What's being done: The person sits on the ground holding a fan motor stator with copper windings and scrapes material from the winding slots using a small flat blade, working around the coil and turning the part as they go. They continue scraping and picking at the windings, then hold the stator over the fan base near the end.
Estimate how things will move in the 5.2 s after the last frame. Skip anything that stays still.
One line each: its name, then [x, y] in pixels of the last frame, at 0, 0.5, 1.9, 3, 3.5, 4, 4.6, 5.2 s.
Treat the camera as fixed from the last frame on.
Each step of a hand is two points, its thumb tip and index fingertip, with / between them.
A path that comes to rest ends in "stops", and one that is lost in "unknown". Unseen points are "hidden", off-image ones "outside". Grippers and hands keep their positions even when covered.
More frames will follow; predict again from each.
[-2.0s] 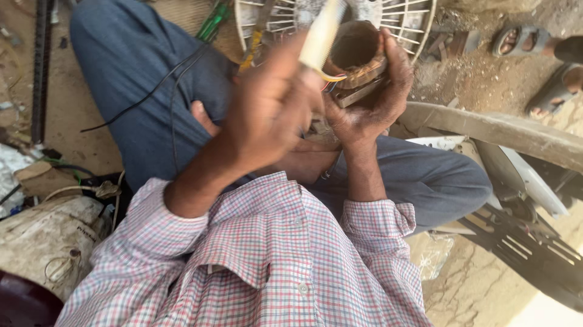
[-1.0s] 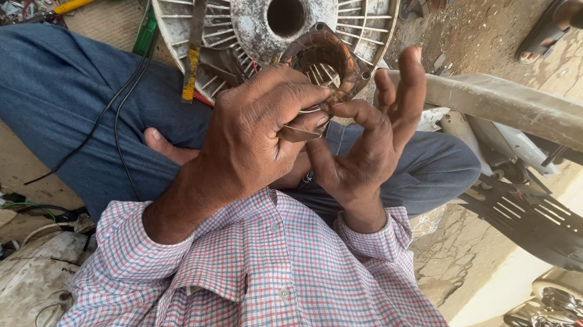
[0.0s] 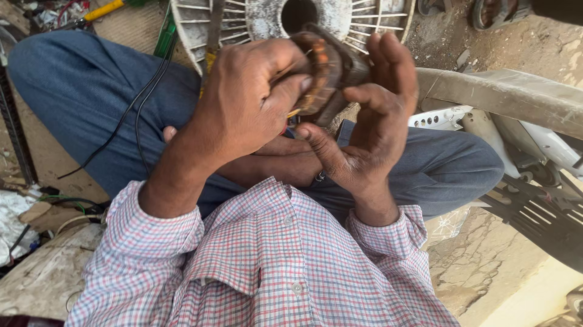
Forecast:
fan motor stator with copper windings: [323, 74] [328, 76] [320, 70] [319, 64] [316, 66] stops
pointed flat metal blade: hidden hidden [315, 132] [310, 130] [308, 114] [307, 96] [309, 81] [313, 79]
left hand: [307, 75]/[298, 77] [321, 82]/[307, 78] [319, 129]/[302, 115] [312, 90]/[309, 76] [200, 96]/[200, 61] [295, 127]/[292, 80] [299, 115]/[297, 56] [301, 112]/[302, 57]
right hand: [300, 134]/[346, 90] [324, 120]/[372, 64] [314, 118]/[349, 65] [316, 105]/[352, 50] [320, 103]/[353, 51] [314, 100]/[356, 57] [310, 103]/[353, 58] [310, 102]/[353, 59]

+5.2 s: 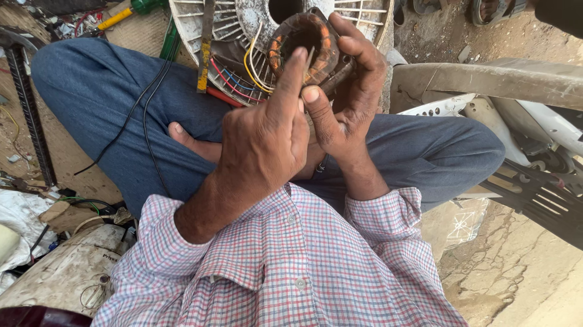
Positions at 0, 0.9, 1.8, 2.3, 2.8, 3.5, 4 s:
fan motor stator with copper windings: [308, 53] [313, 47] [324, 46] [329, 54] [316, 42] [321, 60] [319, 57]
pointed flat metal blade: [307, 69] [323, 76] [307, 91] [313, 100] [303, 104] [290, 110] [316, 97]
left hand: [299, 103]/[294, 48] [305, 99]/[326, 51] [314, 87]/[316, 67] [311, 95]/[320, 73] [299, 64]/[283, 48] [306, 101]/[306, 78] [314, 97]/[294, 92]
right hand: [306, 92]/[345, 48] [319, 88]/[351, 45] [327, 96]/[336, 80] [329, 95]/[343, 90] [339, 91]/[360, 68] [331, 98]/[362, 41] [325, 97]/[359, 41]

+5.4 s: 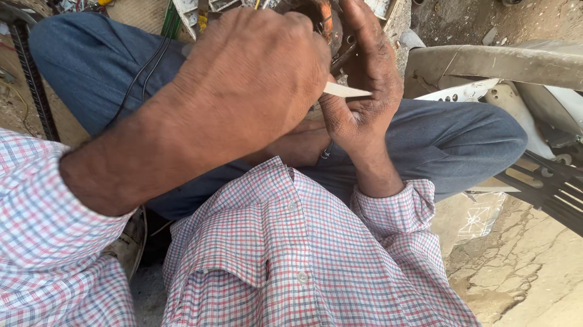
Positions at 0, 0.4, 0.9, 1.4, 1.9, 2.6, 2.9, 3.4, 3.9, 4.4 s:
fan motor stator with copper windings: [326, 27] [320, 36] [322, 32] [319, 25] [323, 29] [339, 31] [344, 28] [347, 21] [329, 19] [332, 13]
pointed flat metal blade: [343, 90] [299, 36] [316, 108] [308, 111] [295, 48] [343, 39] [347, 83] [361, 80] [342, 51] [354, 60]
left hand: [302, 70]/[293, 62] [289, 45]/[287, 49] [318, 69]/[281, 65] [323, 72]/[296, 48] [318, 45]/[317, 40] [318, 54]/[307, 45] [324, 57]/[309, 42] [334, 51]/[317, 43] [319, 65]/[296, 58] [329, 65]/[312, 41]
right hand: [313, 81]/[356, 19] [315, 78]/[357, 14] [316, 78]/[357, 17] [312, 78]/[357, 20] [320, 68]/[362, 7] [328, 70]/[376, 8] [333, 66]/[376, 9] [329, 70]/[372, 9] [324, 72]/[365, 12] [323, 67]/[364, 12]

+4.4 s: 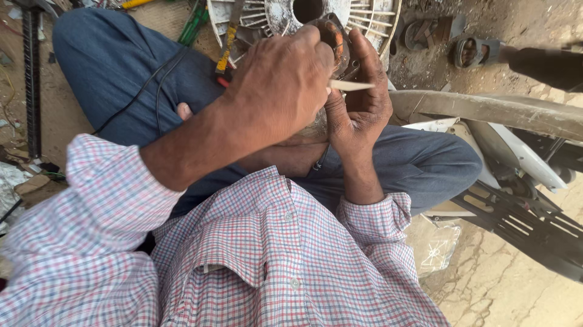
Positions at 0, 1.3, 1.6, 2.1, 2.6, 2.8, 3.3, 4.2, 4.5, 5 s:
fan motor stator with copper windings: [333, 45] [335, 55] [331, 46] [331, 47] [325, 51] [324, 51] [324, 52] [323, 42] [331, 40] [348, 48]
pointed flat metal blade: [348, 85] [340, 34] [339, 37] [338, 44] [337, 53] [338, 50] [336, 50] [338, 42] [339, 38] [203, 78]
left hand: [326, 87]/[314, 66] [328, 48]/[321, 49] outside/[278, 26] [296, 94]/[315, 56] [301, 97]/[311, 55] [298, 97]/[311, 58] [302, 92]/[310, 52] [304, 94]/[308, 46] [310, 73]/[320, 31] [222, 86]/[208, 49]
right hand: [322, 88]/[359, 48] [313, 95]/[366, 40] [321, 78]/[365, 33] [331, 82]/[369, 40] [323, 86]/[363, 43] [323, 88]/[365, 46] [321, 85]/[361, 45] [322, 79]/[362, 40] [314, 82]/[371, 29] [313, 78]/[387, 27]

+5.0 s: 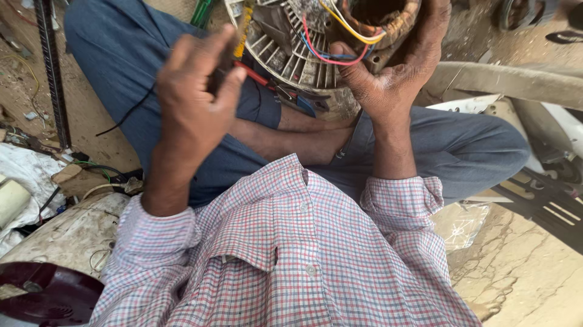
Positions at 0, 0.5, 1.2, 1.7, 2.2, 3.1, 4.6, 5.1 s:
fan motor stator with copper windings: [379, 20] [378, 17] [354, 24] [348, 22] [343, 24] [336, 43] [358, 44] [354, 51]
pointed flat metal blade: [221, 69] outside stops
hacksaw blade piece with yellow end: [244, 24] outside outside outside outside outside [381, 18] [362, 11]
left hand: [240, 69]/[224, 30] [267, 15]/outside [295, 85]/[279, 31] [345, 58]/[354, 8] [343, 63]/[351, 7] [310, 61]/[321, 10] [333, 71]/[344, 28] [306, 89]/[303, 35]
right hand: [338, 56]/outside [330, 47]/outside [308, 53]/outside [319, 51]/outside [312, 55]/[383, 0] [293, 64]/[364, 8] [333, 87]/[393, 26] [314, 79]/[386, 26]

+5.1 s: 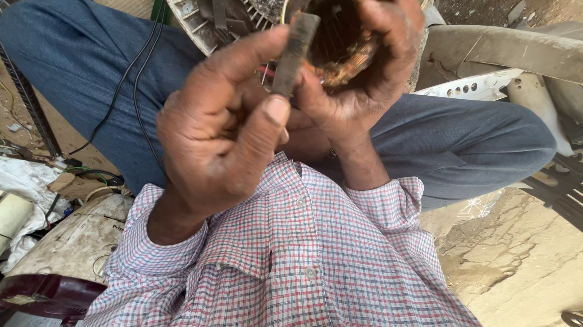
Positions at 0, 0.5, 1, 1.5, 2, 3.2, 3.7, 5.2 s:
fan motor stator with copper windings: [339, 42] [339, 25] [335, 26] [332, 26] [332, 25] [324, 17] [328, 19] [327, 4]
hacksaw blade piece with yellow end: [294, 56] [324, 57] [330, 54] [328, 51] [341, 32] hidden hidden hidden
left hand: [277, 102]/[268, 37] [307, 98]/[302, 42] [317, 94]/[312, 41] [315, 94]/[312, 38] [311, 90]/[319, 35] [296, 83]/[309, 22] [290, 83]/[295, 31] [293, 73]/[297, 12]
right hand: [295, 78]/[376, 8] [297, 60]/outside [280, 60]/outside [281, 65]/outside [279, 53]/outside [274, 39]/outside [272, 34]/outside [275, 14]/outside

